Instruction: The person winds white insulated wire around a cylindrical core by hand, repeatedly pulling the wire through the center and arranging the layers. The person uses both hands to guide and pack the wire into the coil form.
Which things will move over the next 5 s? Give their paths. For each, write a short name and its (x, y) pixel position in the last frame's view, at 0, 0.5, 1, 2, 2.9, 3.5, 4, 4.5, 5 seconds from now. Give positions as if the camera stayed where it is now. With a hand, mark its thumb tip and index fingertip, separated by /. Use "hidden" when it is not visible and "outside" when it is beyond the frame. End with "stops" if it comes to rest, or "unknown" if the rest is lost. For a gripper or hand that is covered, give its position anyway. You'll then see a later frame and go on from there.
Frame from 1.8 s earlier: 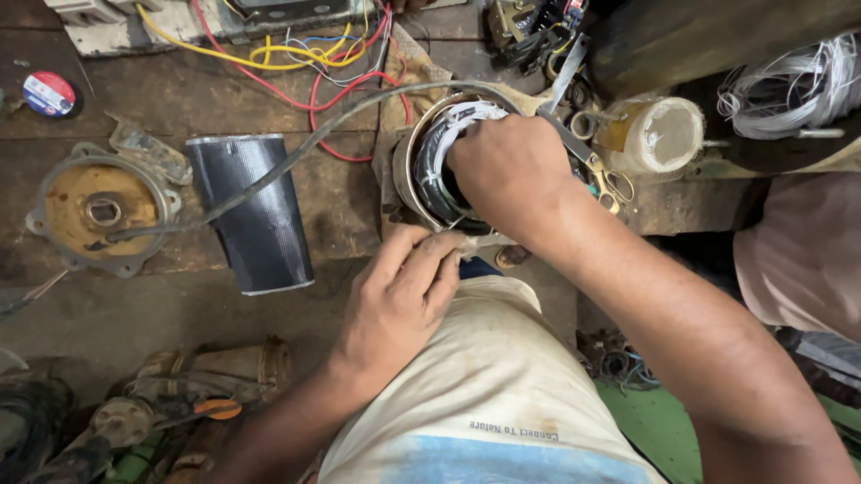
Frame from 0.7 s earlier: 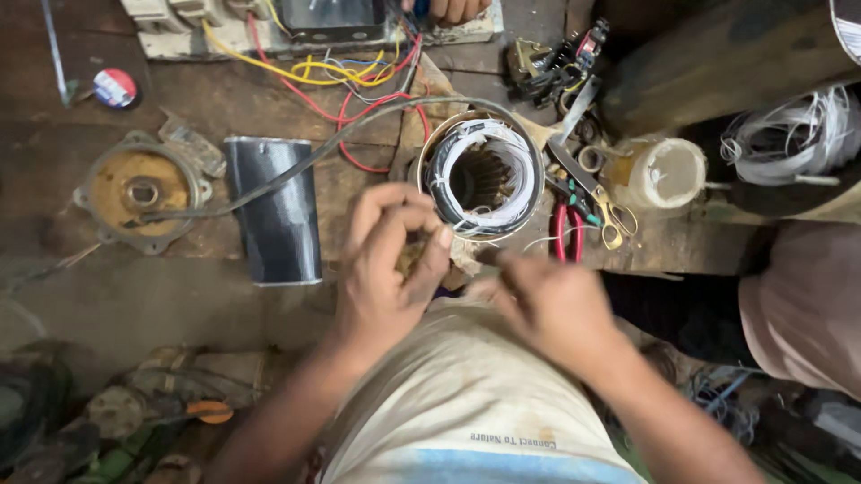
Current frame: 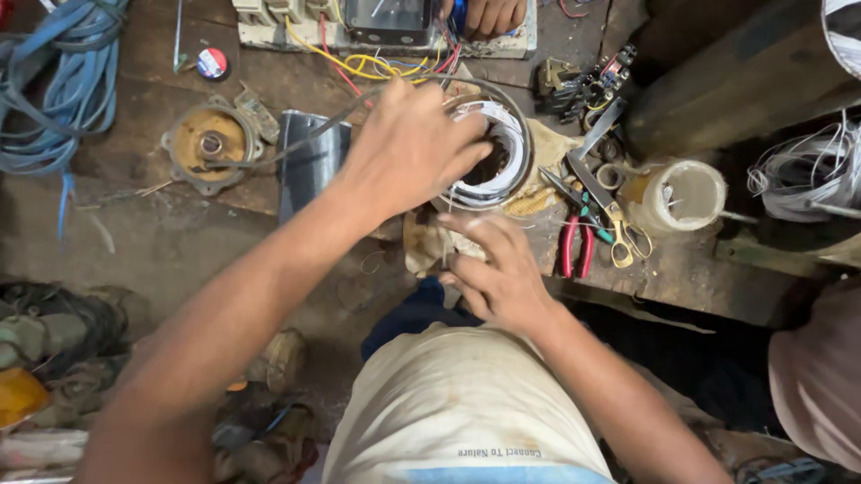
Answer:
gold-handled scissors: (608, 208) (608, 208) (608, 208) (608, 208) (608, 208) (608, 208) (608, 208) (605, 211) (613, 232)
thin white binding cord: (445, 235) (454, 218) (462, 238) (461, 220) (456, 220) (443, 218) (456, 225) (442, 234) (450, 240)
left hand: (466, 150)/(469, 130) (499, 88)/(514, 76) (446, 240)/(453, 241) (450, 256)/(449, 234) (440, 256)/(443, 230) (435, 236)/(440, 234) (460, 235)/(426, 246) (406, 202)/(391, 206) (460, 205)/(456, 178)
right hand: (447, 272)/(458, 262) (431, 267)/(451, 263) (491, 319)/(498, 314) (497, 218)/(488, 221) (458, 250)/(469, 247) (461, 221)/(455, 221) (509, 200)/(503, 209) (632, 212)/(609, 219) (609, 260)/(621, 258)

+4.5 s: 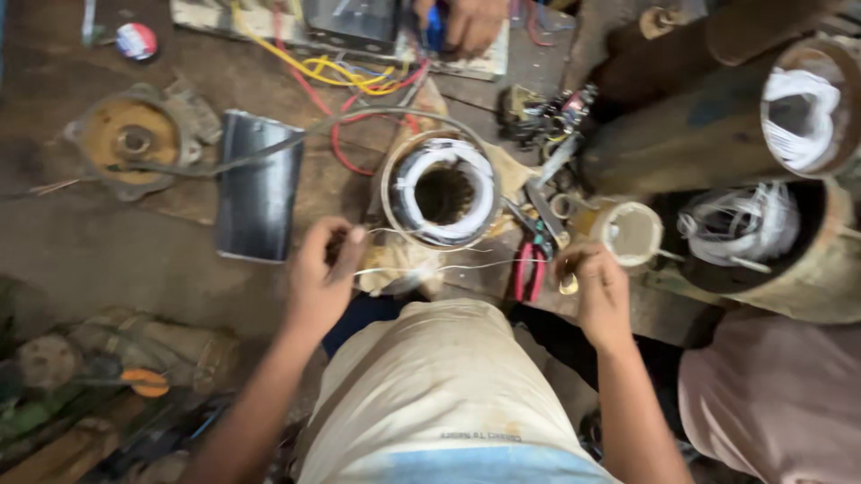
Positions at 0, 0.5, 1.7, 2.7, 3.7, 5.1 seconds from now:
gold-handled scissors: (557, 239) (560, 254) (494, 241) (557, 236) (533, 172) (533, 172)
thin white binding cord: (404, 266) (416, 285) (416, 305) (435, 327) (507, 267) (549, 244)
left hand: (367, 232)/(351, 232) (428, 250)/(426, 222) (417, 323)/(424, 317) (411, 336)/(414, 333) (458, 244)/(452, 210) (463, 260)/(455, 235)
right hand: (585, 254)/(564, 255) (557, 286)/(568, 284) (528, 304)/(551, 279) (547, 284)/(556, 289) (497, 262)/(494, 217) (579, 227)/(573, 216)

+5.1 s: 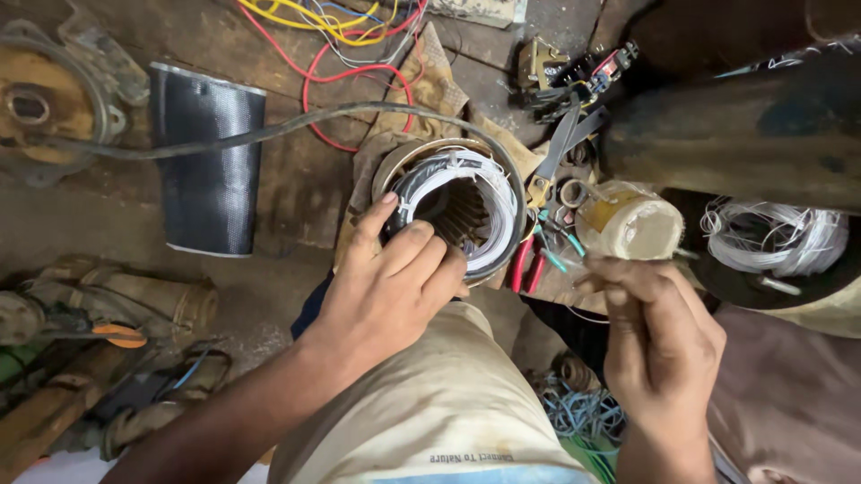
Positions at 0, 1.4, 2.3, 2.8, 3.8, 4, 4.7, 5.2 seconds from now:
thin white binding cord: (572, 293) hidden (403, 281) hidden hidden hidden hidden hidden
cylindrical stator with white windings: (451, 212) (442, 204) (443, 202) (441, 209) stops
left hand: (464, 290)/(455, 259) (412, 295)/(409, 283) (433, 296)/(424, 275) (435, 289)/(422, 258) (438, 288)/(419, 261) (436, 289)/(419, 261) (434, 268)/(411, 252) (434, 275)/(412, 260)
right hand: (613, 276)/(607, 264) (499, 261)/(478, 220) (505, 272)/(489, 254) (472, 235)/(480, 240) (470, 223)/(481, 229) stops

